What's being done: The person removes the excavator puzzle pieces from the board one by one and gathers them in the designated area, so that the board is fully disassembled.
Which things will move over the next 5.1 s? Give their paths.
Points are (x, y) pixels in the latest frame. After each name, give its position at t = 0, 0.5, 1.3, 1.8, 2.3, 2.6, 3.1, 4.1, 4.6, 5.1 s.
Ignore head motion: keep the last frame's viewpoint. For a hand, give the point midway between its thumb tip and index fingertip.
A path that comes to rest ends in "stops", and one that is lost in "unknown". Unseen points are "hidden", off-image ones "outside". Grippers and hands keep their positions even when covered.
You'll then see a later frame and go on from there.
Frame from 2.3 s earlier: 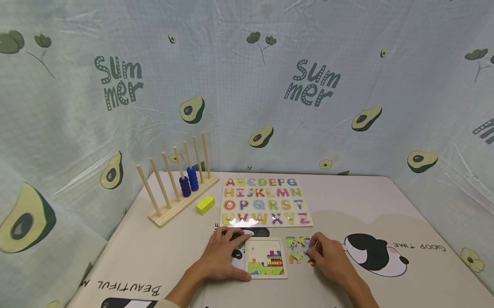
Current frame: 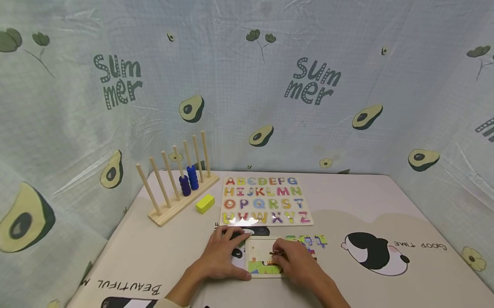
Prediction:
purple and red puzzle piece: (276, 253) (301, 245) (323, 250) (324, 253) stops
right hand: (269, 257) (290, 247) (318, 248) (322, 250) (322, 250) (313, 244) (268, 253) (250, 268) (249, 265) (253, 261)

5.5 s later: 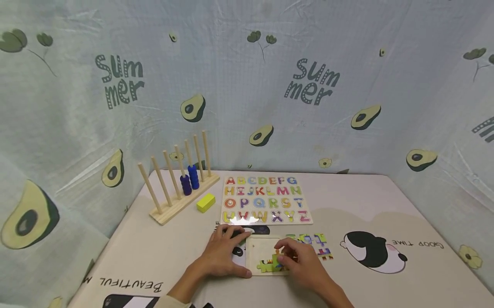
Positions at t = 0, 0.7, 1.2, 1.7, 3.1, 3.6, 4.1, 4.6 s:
green puzzle piece with blue corner: (278, 261) (297, 266) (299, 272) (298, 272) hidden hidden hidden hidden
right hand: (273, 254) (294, 261) (295, 267) (295, 270) (266, 263) (264, 267) (263, 264) (262, 260)

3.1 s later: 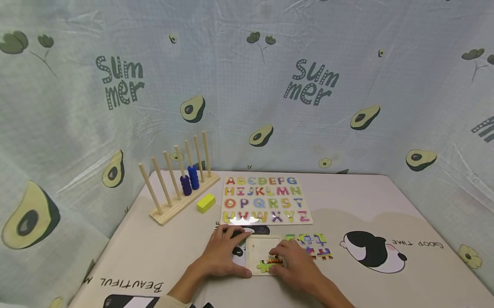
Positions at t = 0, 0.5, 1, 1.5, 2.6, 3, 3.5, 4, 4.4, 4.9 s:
green and yellow puzzle piece: (265, 267) (266, 266) (265, 266) (262, 262) (293, 254) (303, 257) (311, 268) stops
right hand: (266, 263) (264, 267) (263, 264) (262, 259) (291, 248) (303, 251) (309, 262) (312, 264) (311, 264) (302, 256)

